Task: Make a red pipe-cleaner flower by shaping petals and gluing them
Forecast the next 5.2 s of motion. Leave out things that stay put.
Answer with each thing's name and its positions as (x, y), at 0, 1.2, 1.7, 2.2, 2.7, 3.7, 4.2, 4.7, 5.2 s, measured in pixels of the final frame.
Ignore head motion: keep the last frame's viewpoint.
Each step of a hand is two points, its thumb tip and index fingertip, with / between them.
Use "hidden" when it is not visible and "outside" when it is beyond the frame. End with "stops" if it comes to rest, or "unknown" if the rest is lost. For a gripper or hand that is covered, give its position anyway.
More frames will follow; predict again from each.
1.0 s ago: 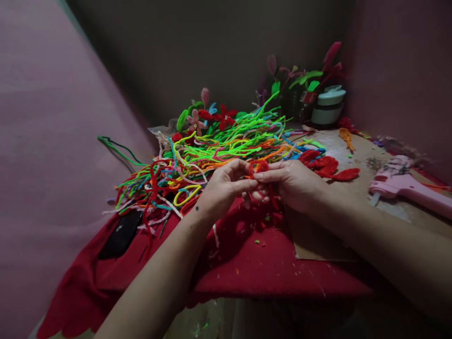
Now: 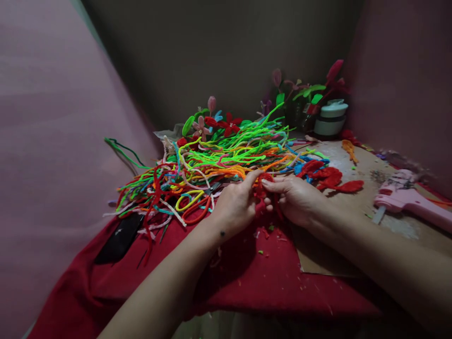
red pipe-cleaner petal: (263, 184) (268, 181) (256, 172) (256, 173) (259, 174) (266, 182) (269, 183) (269, 182) (263, 179)
left hand: (257, 201)/(265, 177) (266, 191)/(267, 194) (255, 179)/(253, 183) (262, 186)/(257, 191) (262, 187)/(256, 183) (263, 190)/(272, 190) (252, 195)/(260, 200) (264, 189)/(265, 193) (266, 192)/(258, 201)
right hand: (259, 185)/(261, 184) (267, 170)/(268, 177) (257, 187)/(265, 195) (267, 172)/(271, 172) (264, 179)/(265, 183) (262, 172)/(264, 178) (269, 168)/(273, 173) (265, 172)/(270, 178) (265, 171)/(267, 179)

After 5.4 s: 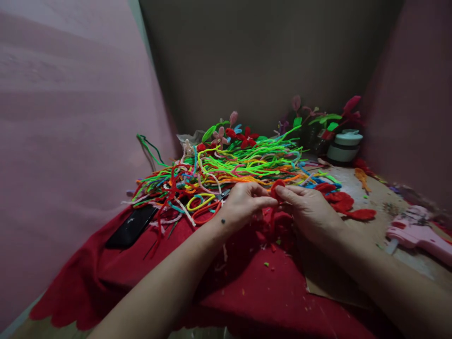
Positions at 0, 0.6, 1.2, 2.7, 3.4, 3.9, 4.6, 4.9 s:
red pipe-cleaner petal: (277, 191) (272, 193) (267, 202) (272, 193) (268, 198) (266, 196) (272, 195) (271, 198)
left hand: (279, 200)/(273, 201) (274, 194)/(272, 188) (269, 194)/(269, 198) (273, 186)/(267, 195) (275, 192)/(268, 205) (273, 192)/(265, 201) (273, 188)/(273, 197) (273, 192)/(271, 191)
right hand: (276, 188)/(274, 198) (266, 200)/(269, 216) (265, 207)/(269, 221) (269, 197)/(273, 207) (275, 202)/(275, 211) (267, 204)/(269, 212) (270, 206)/(272, 208) (268, 208)/(274, 212)

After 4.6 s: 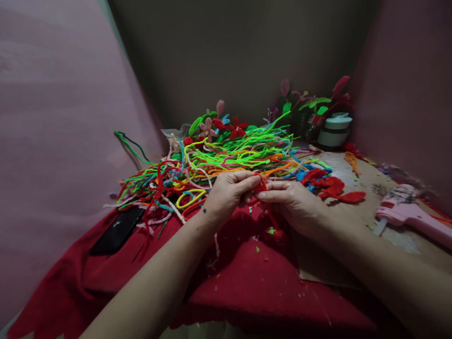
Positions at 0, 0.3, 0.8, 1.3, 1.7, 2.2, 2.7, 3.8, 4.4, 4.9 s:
red pipe-cleaner petal: (261, 186) (259, 190) (257, 193) (257, 200) (270, 181) (271, 180) (271, 176) (271, 177) (267, 183) (267, 178)
left hand: (261, 178)/(262, 188) (261, 183)/(260, 182) (258, 181)/(257, 185) (258, 188)/(257, 194) (266, 188)/(261, 189) (261, 191)/(259, 196) (264, 181)/(256, 189) (268, 188)/(263, 191) (265, 191)/(260, 197) (265, 185)/(261, 193)
right hand: (258, 197)/(262, 199) (258, 200)/(264, 204) (254, 203)/(262, 207) (255, 208)/(270, 214) (264, 184)/(268, 189) (264, 183)/(268, 190) (267, 178)/(268, 182) (268, 177)/(271, 188) (268, 176)/(270, 184) (263, 184)/(268, 190)

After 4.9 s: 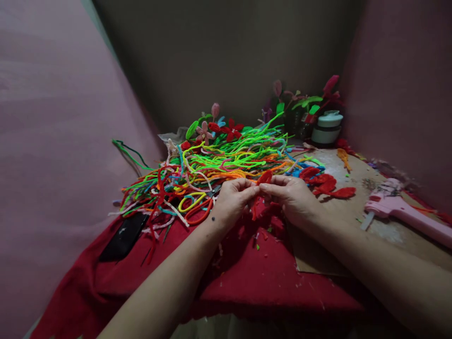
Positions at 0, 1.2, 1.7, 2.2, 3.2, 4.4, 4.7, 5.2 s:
red pipe-cleaner petal: (263, 181) (263, 181) (263, 182) (266, 184) (269, 181) (271, 176) (275, 176) (278, 177)
left hand: (262, 188)/(258, 195) (257, 189)/(256, 193) (257, 191)/(257, 197) (255, 192)/(257, 195) (265, 192)/(262, 202) (267, 195)/(263, 201) (270, 193)/(267, 200) (266, 194)/(263, 194)

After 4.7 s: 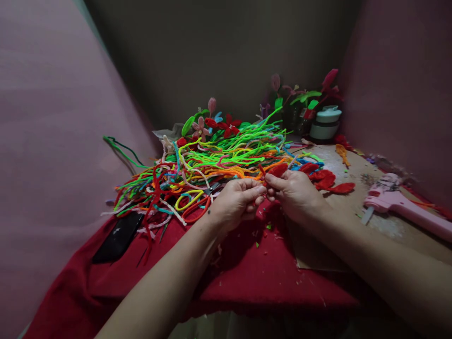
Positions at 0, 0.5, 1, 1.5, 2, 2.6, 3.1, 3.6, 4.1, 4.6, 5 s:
left hand: (270, 190)/(266, 197) (265, 190)/(262, 190) (268, 186)/(266, 193) (265, 188)/(264, 186) (265, 185)/(261, 193) (260, 190)/(262, 193) (265, 190)/(260, 186) (261, 190)/(259, 195) (231, 176)/(229, 181) (193, 204)/(197, 202) (188, 208)/(186, 207)

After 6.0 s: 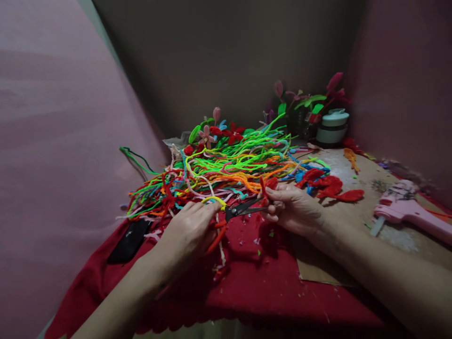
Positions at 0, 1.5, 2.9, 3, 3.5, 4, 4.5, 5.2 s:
red pipe-cleaner petal: (270, 186) (268, 187) (267, 188) (267, 188) (265, 191) (263, 196) (264, 193) (266, 189)
scissors with yellow and red handles: (226, 214) (224, 221) (224, 222) (223, 221) (223, 221) (223, 223) (222, 228) (224, 229)
left hand: (211, 222)/(220, 211) (209, 235)/(221, 222) (203, 235)/(215, 226) (202, 233)/(213, 225) (200, 235)/(212, 231) (198, 236)/(212, 230) (198, 246)/(214, 237) (202, 247)/(213, 242)
right hand: (265, 192)/(274, 198) (263, 195)/(276, 201) (260, 194)/(272, 201) (259, 195)/(270, 201) (258, 199)/(267, 204) (261, 205)/(271, 213) (257, 201)/(266, 206) (258, 195)/(261, 196)

